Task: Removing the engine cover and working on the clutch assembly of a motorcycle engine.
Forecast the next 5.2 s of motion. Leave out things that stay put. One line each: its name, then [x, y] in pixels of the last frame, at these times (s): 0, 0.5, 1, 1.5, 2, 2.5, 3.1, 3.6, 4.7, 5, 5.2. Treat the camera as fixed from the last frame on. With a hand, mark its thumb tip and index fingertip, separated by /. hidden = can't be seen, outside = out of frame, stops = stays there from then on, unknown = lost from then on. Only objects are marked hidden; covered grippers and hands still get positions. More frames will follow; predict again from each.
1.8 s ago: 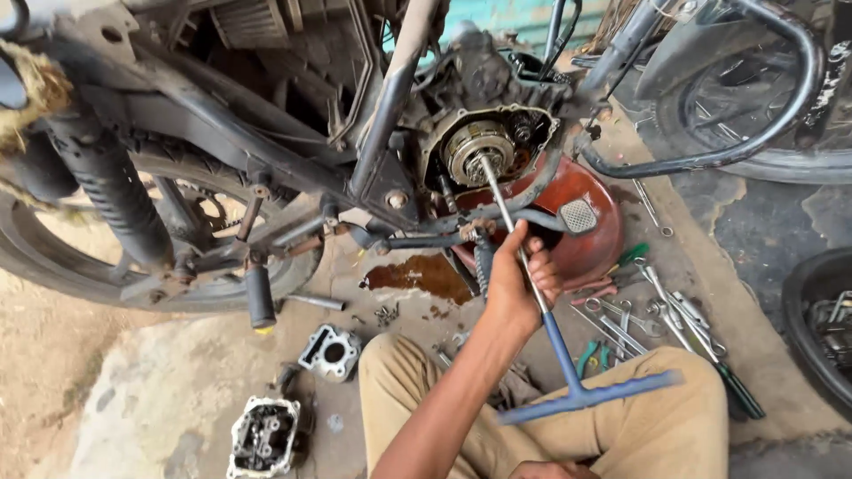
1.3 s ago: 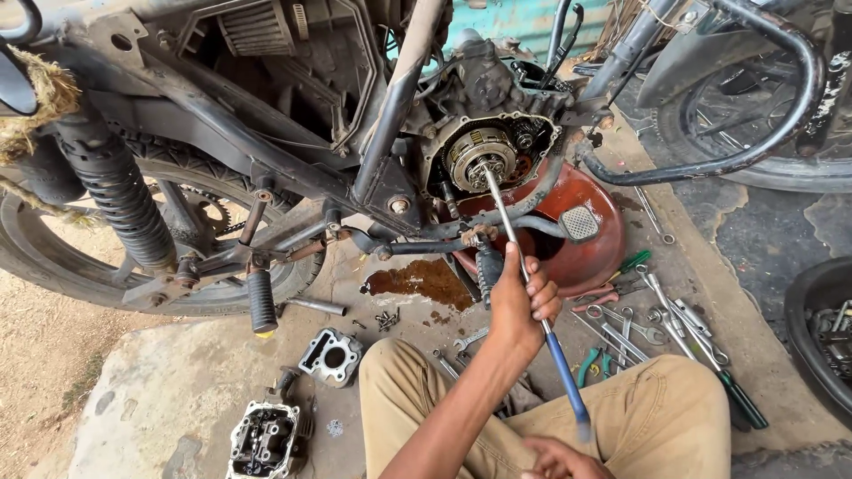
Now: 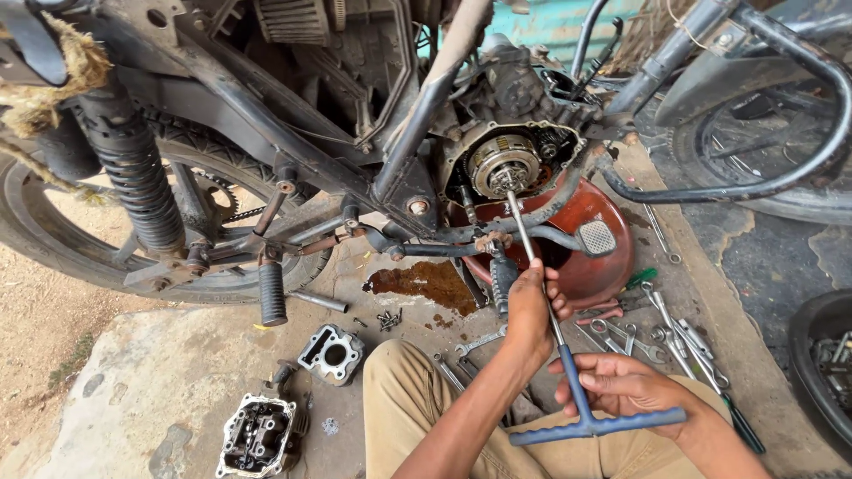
T-handle socket wrench with blue grip: [554, 323] [554, 321] [553, 319] [556, 313] [560, 315] [581, 327] [596, 333] [605, 325] [587, 306] [585, 302] [580, 306]
left hand: [532, 261]/[550, 278] [532, 254]/[545, 251] [526, 236]/[543, 229] [530, 239]/[543, 230] [506, 202]/[522, 203] [522, 213]/[536, 211] [518, 187]/[529, 190] [531, 193]/[542, 197] [556, 219]/[565, 232] [551, 214]/[565, 223] [545, 212]/[566, 216]
right hand: [584, 379]/[551, 374] [559, 373]/[551, 365] [567, 373]/[548, 358] [553, 368]/[554, 359] [569, 375]/[572, 370] [609, 415]/[603, 407] [616, 410]/[610, 405] [615, 389]/[609, 383] [612, 361]/[566, 338] [605, 357]/[579, 346] [595, 362]/[570, 344]

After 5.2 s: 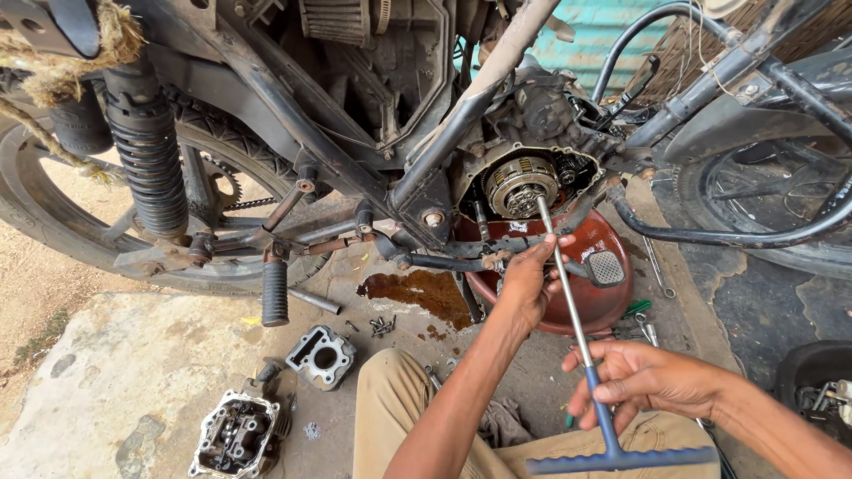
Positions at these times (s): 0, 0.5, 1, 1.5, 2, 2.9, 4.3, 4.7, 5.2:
T-handle socket wrench with blue grip: [579, 331] [584, 331] [584, 333] [586, 334] [577, 338] [597, 355] [538, 345] [536, 346] [545, 346]
left hand: [551, 234]/[571, 241] [546, 224]/[563, 232] [543, 216]/[558, 220] [534, 211]/[552, 212] [530, 213]/[553, 211] [530, 240]/[546, 240] [500, 225]/[528, 232] [501, 221]/[526, 222] [503, 221]/[523, 221]
right hand: [592, 389]/[565, 368] [587, 381]/[578, 378] [596, 387]/[575, 366] [586, 386]/[581, 384] [591, 401]/[579, 387] [616, 445]/[617, 446] [555, 410]/[532, 390] [548, 410]/[527, 391] [545, 401]/[541, 400]

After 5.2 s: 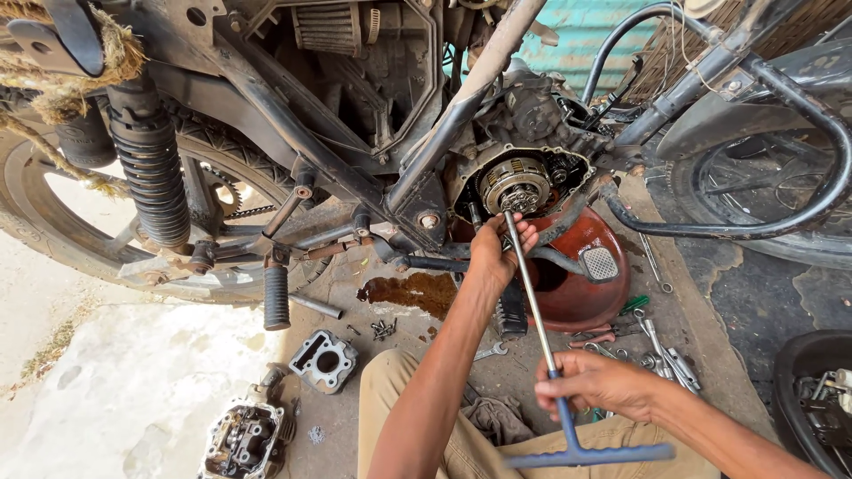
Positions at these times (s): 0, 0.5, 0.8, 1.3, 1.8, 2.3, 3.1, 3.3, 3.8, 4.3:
T-handle socket wrench with blue grip: [543, 338] [545, 342] [564, 345] [551, 331] [543, 332] [535, 332] [537, 332] [540, 333] [547, 357] [593, 419]
small metal clutch lifter plate with bearing: [519, 200] [519, 200] [519, 200] [519, 200] [519, 200] [519, 200] [519, 200] [519, 200] [522, 224] [559, 298]
left hand: [499, 217]/[518, 216] [498, 214]/[518, 217] [505, 218]/[519, 221] [507, 224]/[526, 223] [500, 217]/[523, 222] [490, 204]/[520, 223] [497, 195]/[515, 219] [499, 196]/[514, 216] [501, 212]/[518, 230] [531, 285]/[552, 282]
right hand: [544, 391]/[541, 390] [552, 398]/[553, 402] [578, 414]/[576, 419] [562, 381]/[560, 384] [554, 390]/[542, 381] [544, 382]/[528, 372] [544, 387]/[525, 366] [544, 381]/[538, 376] [558, 413]/[546, 396] outside

